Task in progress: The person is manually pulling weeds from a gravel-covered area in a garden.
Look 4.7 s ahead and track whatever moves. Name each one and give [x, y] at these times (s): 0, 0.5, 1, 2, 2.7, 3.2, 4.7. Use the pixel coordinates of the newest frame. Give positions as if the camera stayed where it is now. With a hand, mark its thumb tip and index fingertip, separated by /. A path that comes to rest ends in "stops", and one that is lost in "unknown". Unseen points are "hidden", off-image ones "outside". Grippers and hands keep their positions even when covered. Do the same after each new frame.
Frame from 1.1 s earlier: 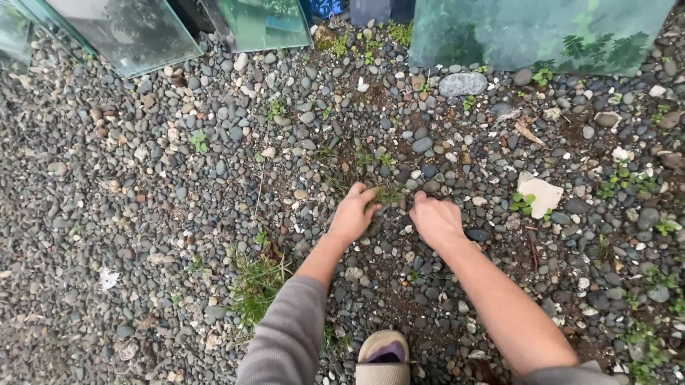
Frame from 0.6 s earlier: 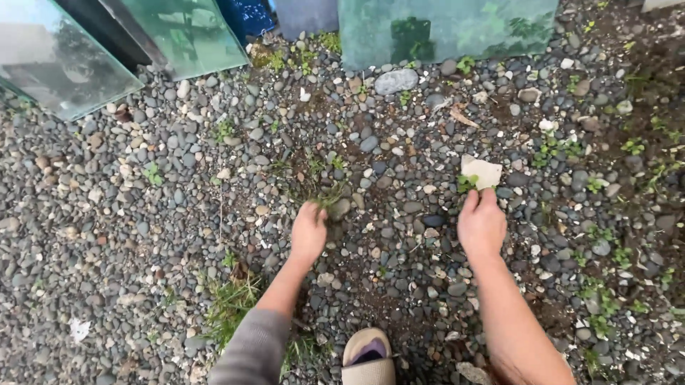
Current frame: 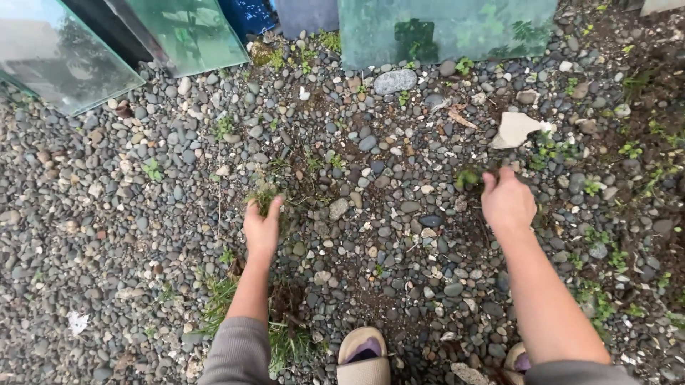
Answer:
small leafy weed: [467, 179] [462, 185] [448, 204] [422, 241] stops
green grass tuft: [312, 165] [312, 165] [317, 168] [298, 169] [335, 156] [245, 163] [269, 154]
left hand: [289, 197]/[265, 202] [325, 182]/[319, 157] [312, 181]/[304, 185] [290, 180]/[289, 172] [351, 171]/[334, 168] [253, 177]/[245, 167] [279, 163]/[267, 154]
right hand: [485, 176]/[496, 181] [463, 167]/[492, 176] [474, 193]/[484, 189] [424, 238]/[422, 245] [427, 233]/[425, 239] stops

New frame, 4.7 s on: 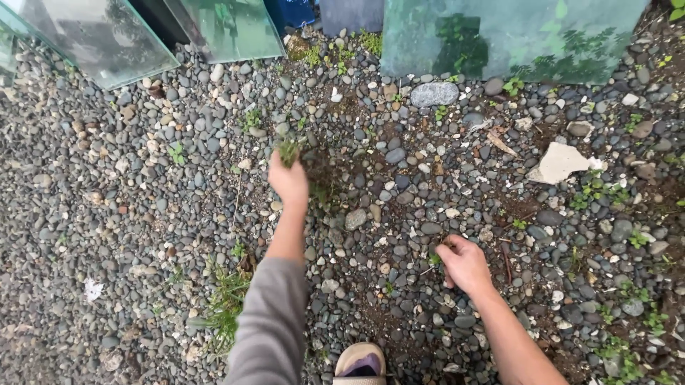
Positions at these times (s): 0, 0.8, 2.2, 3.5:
green grass tuft: [288, 152] [338, 175] [335, 171] [251, 229]
left hand: [297, 161]/[286, 150] [330, 189]/[327, 190] [334, 191]/[331, 194] [263, 234]/[267, 233]

